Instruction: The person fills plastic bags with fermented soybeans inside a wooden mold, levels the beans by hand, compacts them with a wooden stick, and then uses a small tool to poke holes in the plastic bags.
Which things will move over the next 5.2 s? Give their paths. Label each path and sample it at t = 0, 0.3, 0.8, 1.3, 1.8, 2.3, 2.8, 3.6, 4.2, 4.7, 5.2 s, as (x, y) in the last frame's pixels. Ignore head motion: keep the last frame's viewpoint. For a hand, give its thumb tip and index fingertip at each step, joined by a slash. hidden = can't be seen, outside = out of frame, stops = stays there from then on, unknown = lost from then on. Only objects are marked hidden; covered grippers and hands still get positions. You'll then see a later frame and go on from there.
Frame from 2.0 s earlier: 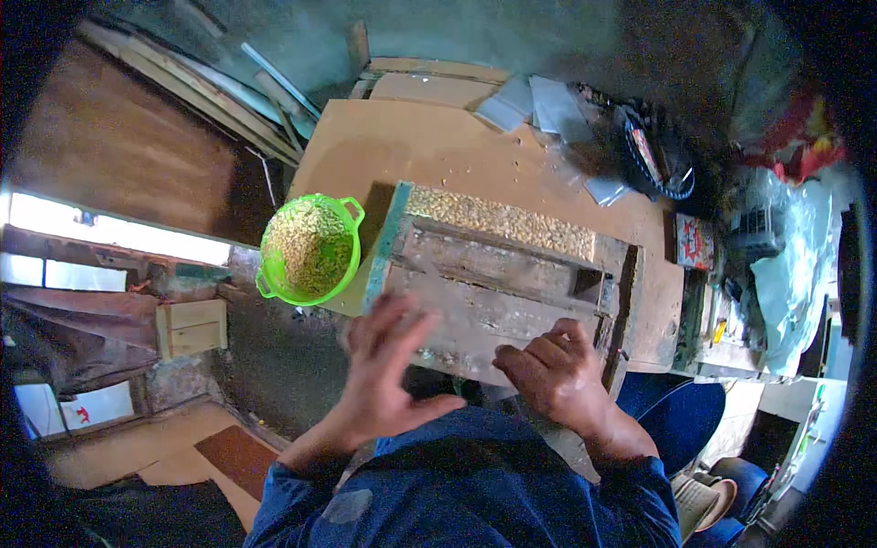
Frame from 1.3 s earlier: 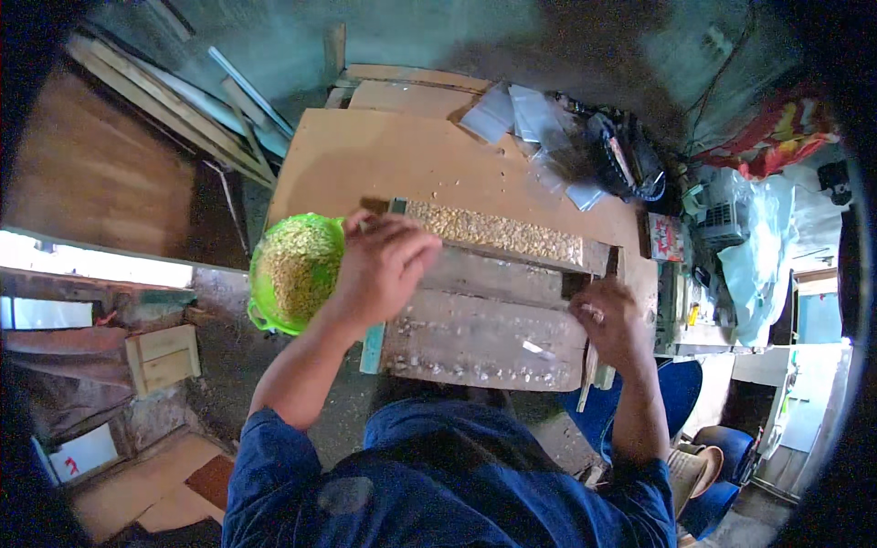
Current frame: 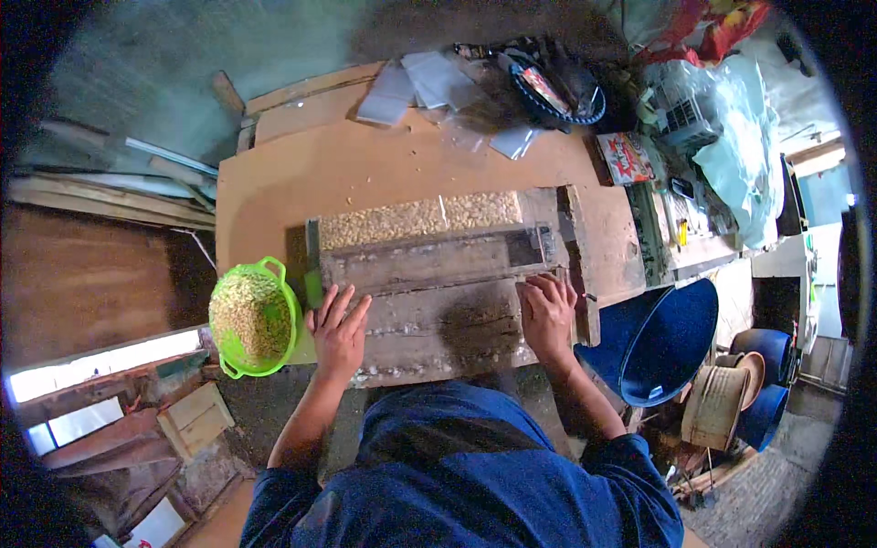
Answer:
left hand: (364, 320)/(367, 298) (369, 334)/(354, 291) (367, 341)/(349, 299) (370, 315)/(348, 282) (379, 302)/(353, 275) (367, 315)/(340, 281) unknown
right hand: (526, 297)/(524, 284) (512, 293)/(523, 262) (505, 314)/(518, 275) (493, 282)/(507, 255) (481, 270)/(498, 254) (429, 289)/(441, 270) (379, 301)/(391, 280) (364, 299)/(370, 283) (449, 304)/(447, 280) (546, 308)/(541, 292) (562, 300)/(552, 288)

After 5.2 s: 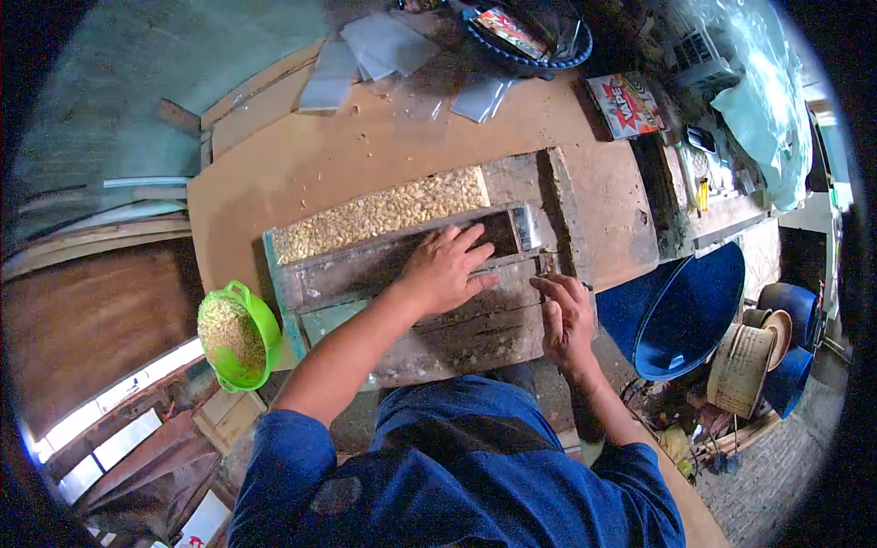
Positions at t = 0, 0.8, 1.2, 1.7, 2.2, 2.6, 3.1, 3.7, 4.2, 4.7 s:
long clear plastic bag: (404, 258) (387, 266) (386, 266) (399, 261) (406, 253) (402, 254) (400, 256) stops
flat wooden stick: (540, 269) (540, 269) (548, 279) (556, 290) (559, 295) (501, 267) (516, 244) (544, 268) (503, 250) (510, 246)
left hand: (493, 280)/(486, 246) (337, 316)/(313, 285) (330, 318)/(298, 285) (338, 313)/(323, 285) (369, 289)/(339, 246) (369, 288)/(341, 245) (397, 295)/(379, 254) (462, 280)/(453, 249) (453, 273)/(447, 223) (411, 297)/(396, 249)
right hand: (544, 299)/(536, 281) (430, 292)/(432, 267) (475, 282)/(479, 259) (562, 332)/(572, 301) (563, 330)/(570, 317) (520, 302)/(522, 288) (524, 260)/(527, 253) (554, 296)/(557, 288) (522, 287)/(526, 277) (534, 279)/(541, 268)

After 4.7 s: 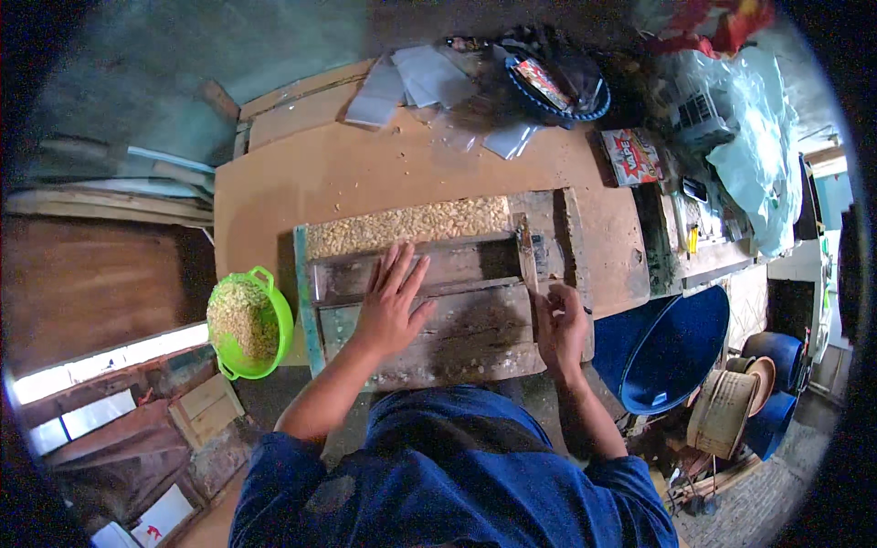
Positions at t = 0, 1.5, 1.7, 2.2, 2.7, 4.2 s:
green plastic colander: (249, 323) (326, 369) (354, 365) (360, 354) (373, 355) (419, 347)
left hand: (430, 304)/(423, 258) (296, 407)/(288, 374) (303, 387)/(306, 350) (290, 358)/(310, 334) (296, 351)/(324, 329) (327, 341)/(358, 316)
right hand: (542, 300)/(549, 291) (370, 419)/(360, 334) (396, 407)/(439, 308) (385, 367)/(432, 292) (403, 362)/(451, 291) (465, 352)/(501, 283)

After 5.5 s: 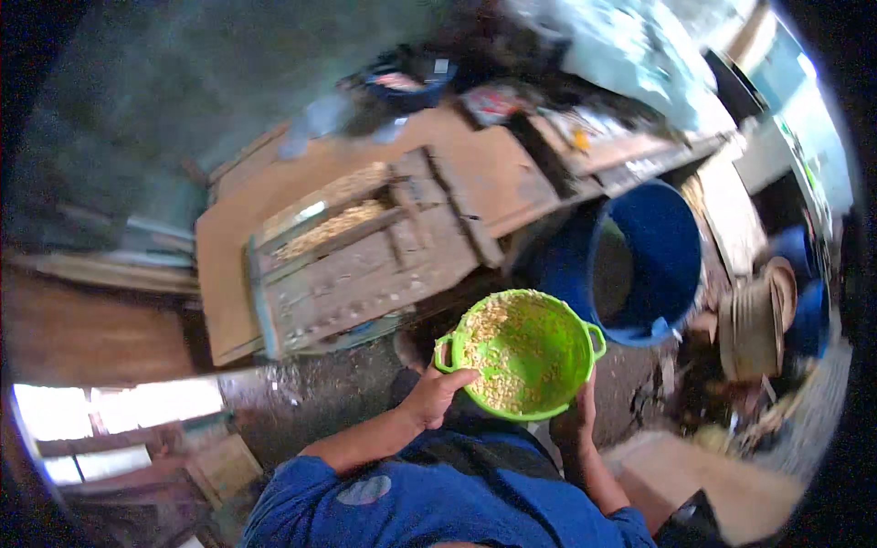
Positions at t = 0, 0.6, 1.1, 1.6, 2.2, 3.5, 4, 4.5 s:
green plastic colander: (522, 353) (635, 324) (667, 282) (622, 293) (625, 268) (575, 284) (559, 279) (585, 265)
left hand: (474, 371)/(473, 343) (616, 334)/(609, 312) (612, 284)/(585, 272) (604, 236)/(587, 208) (603, 243)/(582, 211) unknown
right hand: (583, 379)/(577, 348) (623, 368)/(650, 365) (662, 302)/(698, 301) (617, 314)/(644, 293) (595, 268)/(608, 273) (573, 294)/(594, 288) (571, 289)/(582, 281) (579, 273)/(579, 283)

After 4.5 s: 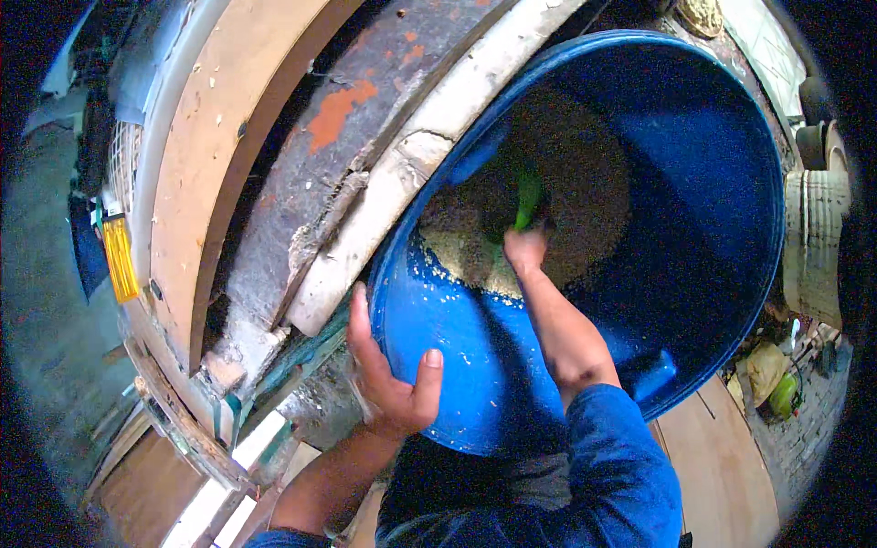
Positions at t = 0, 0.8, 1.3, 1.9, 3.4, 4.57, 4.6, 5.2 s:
green plastic colander: (515, 203) (479, 250) (482, 268) (609, 388) (335, 541) (236, 511) (231, 510) (210, 489)
left hand: (430, 351)/(355, 288) (428, 348)/(358, 283) (428, 330)/(363, 269) (451, 364)/(387, 312) outside/(333, 541) (254, 520)/(254, 503) (247, 518)/(247, 502) (211, 497)/(223, 467)
right hand: (503, 227)/(513, 236) (495, 270)/(514, 234) (525, 283)/(526, 230) (615, 440)/(653, 393) outside (247, 538)/(200, 496) (240, 536)/(196, 495) (196, 493)/(180, 470)

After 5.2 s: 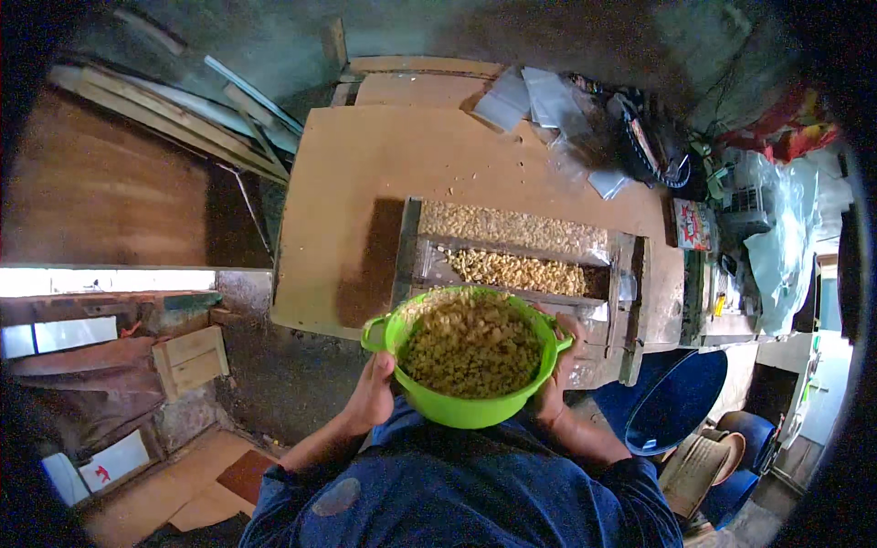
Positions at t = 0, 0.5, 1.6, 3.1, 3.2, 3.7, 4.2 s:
green plastic colander: (469, 356) (468, 339) (534, 347) (511, 337) (501, 337) (474, 335) (430, 342)
left hand: (385, 361)/(403, 333) (383, 328)/(414, 316) (449, 314)/(475, 309) (431, 305)/(465, 298) (420, 306)/(457, 297) (391, 313)/(425, 302) (393, 379)/(382, 329)
right hand: (527, 352)/(562, 313) (534, 355)/(561, 297) (604, 359)/(619, 309) (575, 349)/(592, 302) (566, 348)/(582, 301) (534, 363)/(557, 303) (464, 317)/(462, 303)

